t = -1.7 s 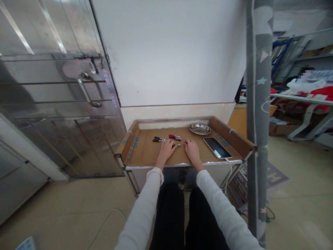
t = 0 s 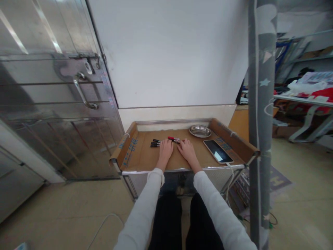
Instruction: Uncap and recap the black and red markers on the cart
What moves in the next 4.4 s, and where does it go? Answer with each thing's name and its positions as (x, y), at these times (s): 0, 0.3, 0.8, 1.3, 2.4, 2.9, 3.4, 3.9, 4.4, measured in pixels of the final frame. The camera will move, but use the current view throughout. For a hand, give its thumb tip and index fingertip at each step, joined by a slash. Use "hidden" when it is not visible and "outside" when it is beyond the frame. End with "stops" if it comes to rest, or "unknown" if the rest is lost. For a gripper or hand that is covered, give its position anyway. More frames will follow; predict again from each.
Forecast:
black marker: (175, 142) (175, 145) (176, 143) (175, 143) (177, 141) (176, 147) (176, 144) (159, 146) (155, 147)
left hand: (171, 144)/(171, 143) (171, 144)/(172, 143) (176, 146)/(178, 145) (176, 143)/(175, 144) (177, 148)/(177, 139) (178, 149)/(176, 145) (175, 146)/(176, 145) (163, 148)/(161, 146) (163, 145)/(164, 143)
right hand: (179, 146)/(179, 143) (179, 146)/(180, 145) (179, 146)/(178, 146) (177, 146)/(175, 146) (188, 146)/(187, 144) (188, 146)/(188, 145) (180, 146)/(178, 141) (180, 146)/(179, 144) (179, 143)/(177, 139)

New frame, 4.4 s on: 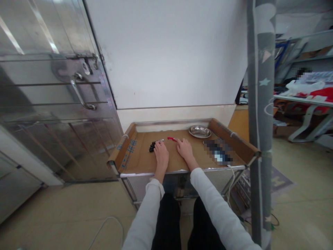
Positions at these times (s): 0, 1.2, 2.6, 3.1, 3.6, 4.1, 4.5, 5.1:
red marker: (173, 139) (174, 139) (176, 145) (173, 145) (164, 146) (157, 150) (157, 151) (171, 145)
left hand: (163, 146)/(163, 144) (174, 144)/(176, 144) (176, 145)/(175, 145) (174, 145)/(174, 145) (167, 147)/(166, 146) (171, 151)/(173, 152) (169, 150)/(172, 151) (170, 149)/(173, 147)
right hand: (179, 144)/(177, 140) (181, 144)/(181, 144) (185, 144)/(184, 144) (182, 143)/(180, 143) (178, 148)/(178, 139) (180, 148)/(179, 146) (180, 148)/(179, 146) (176, 144)/(175, 145)

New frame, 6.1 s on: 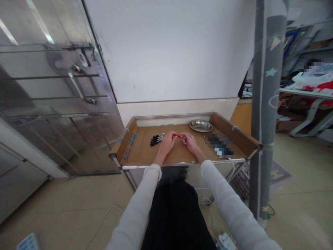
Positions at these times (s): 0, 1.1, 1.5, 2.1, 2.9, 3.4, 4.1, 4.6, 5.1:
red marker: (180, 136) (173, 134) (167, 132) (174, 136) stops
black marker: (156, 142) (156, 142) (156, 142) (156, 142) (156, 142) (161, 144) (177, 134) (171, 135) (173, 139)
left hand: (176, 137)/(176, 135) (169, 133)/(170, 132) (164, 133)/(165, 132) (169, 139)/(173, 136) (169, 136)/(169, 136) (162, 145)/(162, 145) (176, 134)/(175, 131) (165, 133)/(165, 133) (170, 138)/(173, 138)
right hand: (183, 133)/(181, 134) (179, 137)/(179, 134) (180, 137)/(180, 135) (176, 141)/(176, 139) (179, 137)/(179, 136) (175, 139)/(175, 139) (180, 133)/(178, 138) (179, 137)/(178, 136) (175, 142)/(172, 141)

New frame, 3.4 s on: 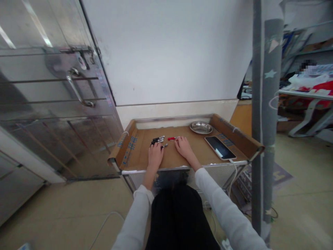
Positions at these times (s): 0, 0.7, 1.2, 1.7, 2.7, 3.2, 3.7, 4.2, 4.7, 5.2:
black marker: (158, 140) (158, 140) (158, 140) (158, 140) (162, 143) (164, 144) (176, 138) (169, 136) (173, 142) (174, 143)
black marker: (162, 147) (178, 136) (172, 138) (173, 141) stops
left hand: (163, 148)/(163, 147) (177, 137)/(176, 133) (165, 135)/(165, 135) (171, 141)/(173, 141) (162, 141)/(161, 139) (163, 146)/(164, 145) (179, 138)/(179, 133) (166, 134)/(164, 133) (172, 144)/(172, 142) (174, 145)/(174, 143)
right hand: (176, 141)/(175, 141) (180, 135)/(179, 140) (180, 140)/(178, 138) (175, 145)/(173, 143) (181, 141)/(178, 140) (169, 141)/(169, 141) (179, 141)/(178, 142) (181, 141)/(179, 139) (176, 147)/(174, 144) (179, 146)/(177, 146)

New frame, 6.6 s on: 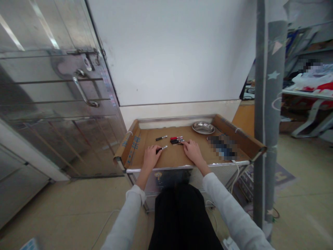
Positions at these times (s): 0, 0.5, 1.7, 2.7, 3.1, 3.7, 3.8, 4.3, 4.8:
black marker: (161, 138) (161, 138) (161, 138) (161, 138) (162, 138) (179, 139) (178, 140) (179, 147) (179, 146)
black marker: (161, 149) (174, 139) (179, 144) stops
left hand: (162, 151)/(162, 150) (175, 141)/(171, 133) (180, 148)/(183, 143) (172, 144)/(171, 142) (161, 141)/(161, 140) (178, 140)/(178, 134) (174, 137)/(173, 133) (174, 147)/(175, 146) (177, 149)/(179, 146)
right hand: (185, 146)/(182, 143) (177, 142)/(175, 142) (179, 148)/(180, 146) (181, 143)/(181, 143) (182, 139)/(181, 139) (181, 140)/(178, 142) (183, 140)/(180, 140) (188, 143)/(186, 140) (183, 152)/(180, 144)

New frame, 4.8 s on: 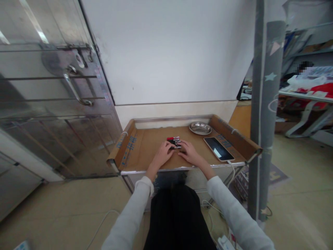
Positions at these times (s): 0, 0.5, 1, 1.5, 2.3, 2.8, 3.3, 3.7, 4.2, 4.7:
black marker: (175, 147) (173, 148) (173, 148) (174, 148) (173, 141) stops
left hand: (173, 150)/(176, 147) (162, 144)/(161, 141) (159, 146)/(158, 145) (173, 150)/(174, 150) (171, 140)/(171, 140) (170, 139)/(169, 139) (171, 139)/(169, 141) (173, 142)/(172, 143) (175, 145)/(175, 144) (173, 143)/(173, 142)
right hand: (179, 152)/(176, 145) (185, 146)/(183, 144) (187, 147)/(184, 145) (185, 150)/(178, 149) (176, 142)/(174, 141) (175, 143)/(174, 142) (176, 143)/(173, 141) (176, 143)/(172, 142) (184, 141)/(181, 141) (179, 142)/(176, 137)

